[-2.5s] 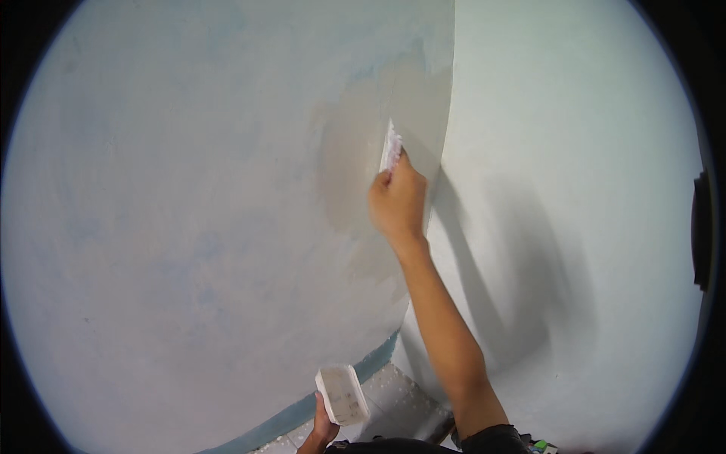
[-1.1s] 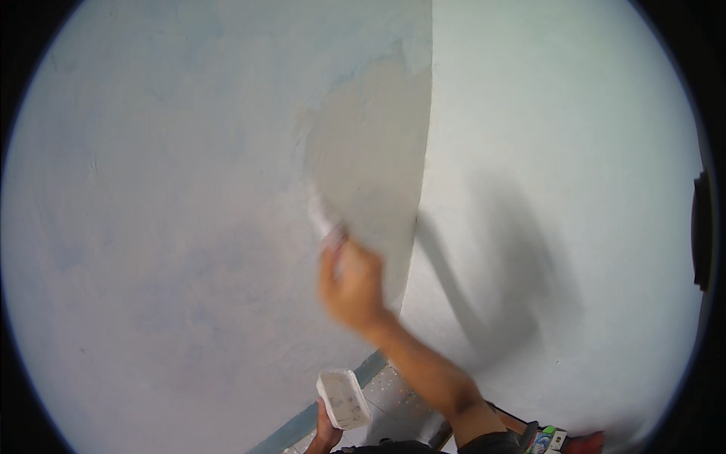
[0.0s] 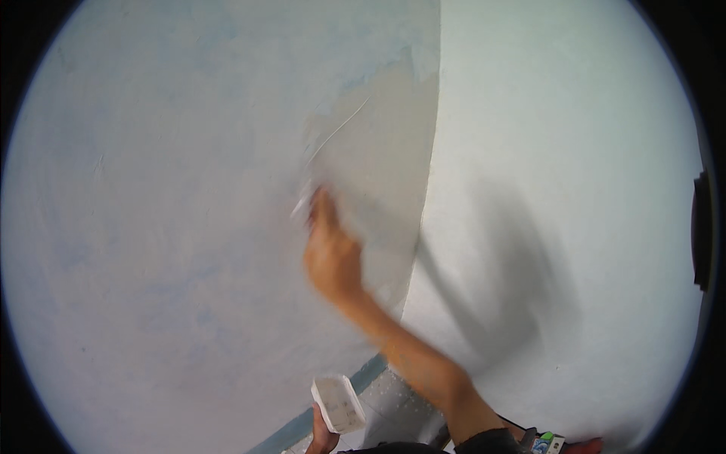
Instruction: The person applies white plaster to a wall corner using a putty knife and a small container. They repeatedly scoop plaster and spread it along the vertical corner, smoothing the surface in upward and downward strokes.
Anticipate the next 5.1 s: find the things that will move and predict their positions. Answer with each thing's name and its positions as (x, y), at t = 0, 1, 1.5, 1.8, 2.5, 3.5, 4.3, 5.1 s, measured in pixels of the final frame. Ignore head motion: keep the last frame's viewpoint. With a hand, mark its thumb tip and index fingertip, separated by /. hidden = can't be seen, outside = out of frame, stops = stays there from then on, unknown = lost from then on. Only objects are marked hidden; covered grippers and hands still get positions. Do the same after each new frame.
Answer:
red plastic putty scraper: (309, 202) (340, 215) (307, 217) (281, 195) (327, 297) (332, 328) (319, 293) (264, 339)
white rectangular plaster container: (338, 404) (325, 411) (298, 412) (292, 412) hidden (290, 410) (298, 409) (299, 409)
left hand: (313, 402)/(335, 393) (302, 411)/(321, 403) (279, 411)/(297, 405) (271, 409)/(290, 404) unknown
right hand: (314, 232)/(327, 192) (334, 238)/(342, 213) (317, 236)/(305, 213) (306, 214)/(272, 200) (329, 311)/(327, 293) (332, 345)/(334, 333) (326, 307)/(324, 288) (275, 348)/(267, 332)

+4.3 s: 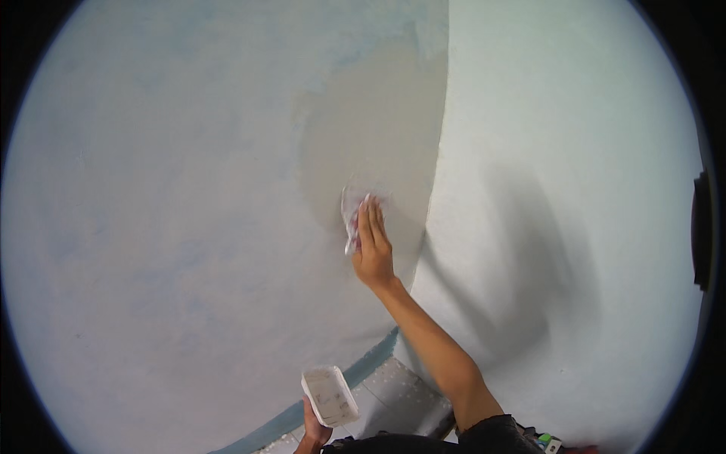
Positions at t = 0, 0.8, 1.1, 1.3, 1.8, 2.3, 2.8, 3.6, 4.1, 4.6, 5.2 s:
red plastic putty scraper: (358, 216) (284, 293) (361, 213) (342, 185) (390, 148) (318, 264) (320, 99) (360, 248) (292, 235) (388, 243) (391, 253)
right hand: (368, 238)/(366, 206) (301, 306)/(289, 278) (369, 232)/(362, 206) (345, 212)/(341, 182) (372, 174)/(386, 146) (317, 283)/(318, 278) (327, 133)/(335, 104) (376, 260)/(366, 238) (296, 263)/(309, 220) (386, 241)/(386, 234) (387, 260)/(385, 254)

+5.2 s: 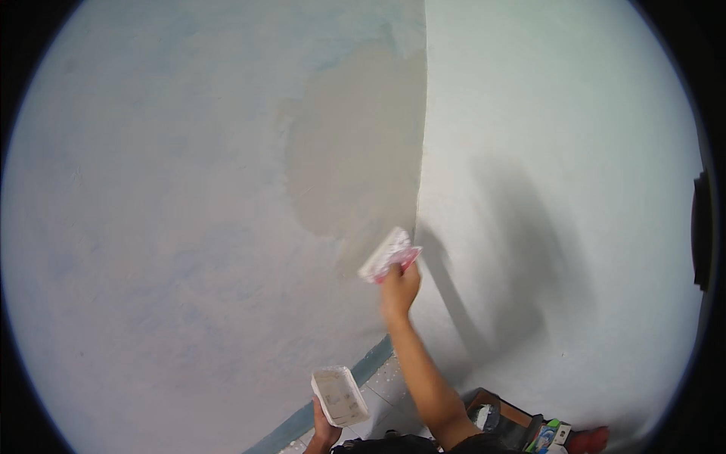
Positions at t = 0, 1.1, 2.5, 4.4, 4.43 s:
red plastic putty scraper: (390, 257) (423, 177) (214, 282) (326, 199) (339, 186)
right hand: (388, 264)/(385, 258) (419, 185)/(419, 170) (236, 306)/(226, 256) (330, 226)/(330, 202) (356, 202)/(358, 182)

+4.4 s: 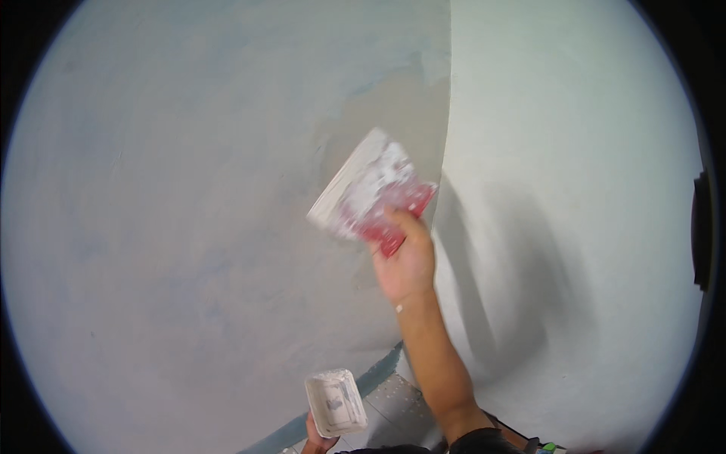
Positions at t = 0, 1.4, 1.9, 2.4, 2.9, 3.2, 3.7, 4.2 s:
red plastic putty scraper: (372, 193) (277, 191) (443, 114) (313, 247) (279, 235) (373, 273) (283, 308) (377, 343)
white rectangular plaster container: (335, 403) (337, 403) (340, 401) (333, 399) (332, 402) (328, 405) (330, 400) (331, 384)
left hand: (315, 405)/(330, 396) (315, 406)/(329, 397) (317, 405)/(332, 396) (311, 402)/(327, 393) (311, 401)/(330, 393) (306, 407)/(323, 397) (309, 402)/(328, 395) (306, 383)/(325, 373)
right hand: (388, 208)/(389, 191) (285, 216)/(283, 169) (436, 127)/(437, 113) (308, 265)/(311, 217) (283, 258)/(290, 217) (357, 291)/(368, 263) (288, 328)/(283, 298) (384, 348)/(383, 340)

